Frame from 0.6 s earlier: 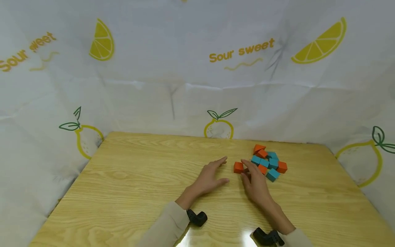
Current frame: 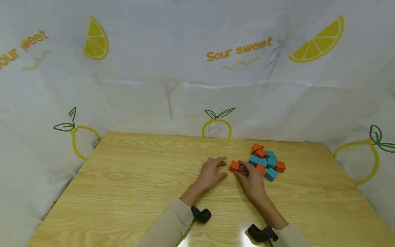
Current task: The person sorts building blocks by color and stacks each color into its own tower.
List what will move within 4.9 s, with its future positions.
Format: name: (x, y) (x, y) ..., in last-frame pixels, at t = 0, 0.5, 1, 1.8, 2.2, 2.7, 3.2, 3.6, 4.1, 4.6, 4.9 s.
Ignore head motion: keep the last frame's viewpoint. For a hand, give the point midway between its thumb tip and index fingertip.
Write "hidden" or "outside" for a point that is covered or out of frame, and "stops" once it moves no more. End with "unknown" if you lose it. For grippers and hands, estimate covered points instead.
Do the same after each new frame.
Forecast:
orange cube block: (235, 166) (232, 166) (229, 166) (210, 167) (197, 168) (184, 173) stops
left hand: (233, 165) (233, 167) (232, 166) (212, 167) (199, 169) (187, 175) stops
right hand: (242, 167) (239, 167) (236, 168) (217, 167) (204, 169) (191, 174) (190, 175) (189, 175) (191, 175) (199, 174) (215, 171)

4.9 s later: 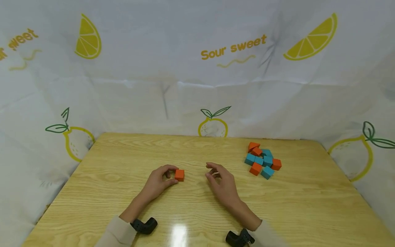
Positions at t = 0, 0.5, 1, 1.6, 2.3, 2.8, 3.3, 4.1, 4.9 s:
orange cube block: (256, 169) (256, 169) (256, 169) (255, 168) (254, 169) (253, 171) (250, 174) (249, 175) (245, 173)
right hand: (211, 170) (239, 170) (258, 170) (260, 170) (257, 171) (256, 171) (252, 174) stops

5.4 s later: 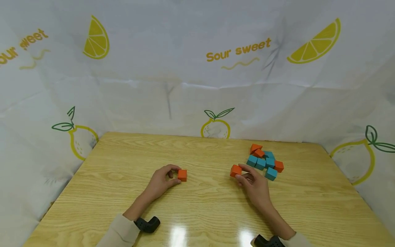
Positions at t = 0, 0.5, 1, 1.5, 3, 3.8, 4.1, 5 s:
orange cube block: (236, 171) (223, 171) (209, 170) (196, 171) (190, 175) stops
right hand: (243, 172) (229, 171) (215, 170) (202, 172) (195, 175) (195, 175) (195, 175) (205, 171)

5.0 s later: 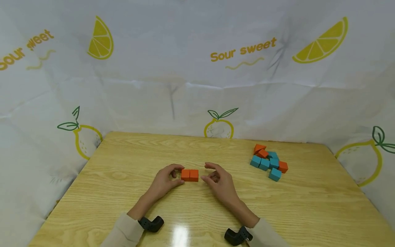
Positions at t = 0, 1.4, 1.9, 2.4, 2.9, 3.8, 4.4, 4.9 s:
right hand: (208, 171) (267, 172) (284, 167) (297, 166) (292, 165) (290, 166) (291, 166) (296, 162)

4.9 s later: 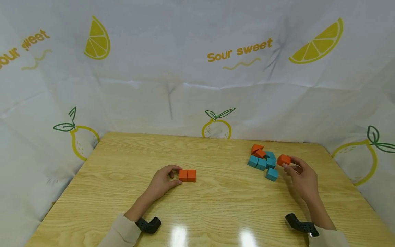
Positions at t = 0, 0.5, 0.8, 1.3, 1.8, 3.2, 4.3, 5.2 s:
orange cube block: (284, 161) (274, 159) (266, 160) (250, 165) (239, 168) (207, 175) (199, 169) (184, 171)
right hand: (293, 161) (282, 160) (273, 161) (257, 167) (246, 169) (212, 175) (205, 170) (189, 171)

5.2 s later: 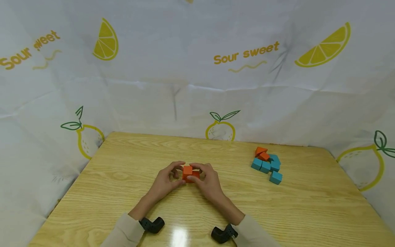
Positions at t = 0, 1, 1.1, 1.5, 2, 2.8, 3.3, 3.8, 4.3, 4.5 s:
right hand: (193, 172) (192, 172) (192, 172) (199, 167) (220, 160) (257, 147) (268, 149) (272, 152) stops

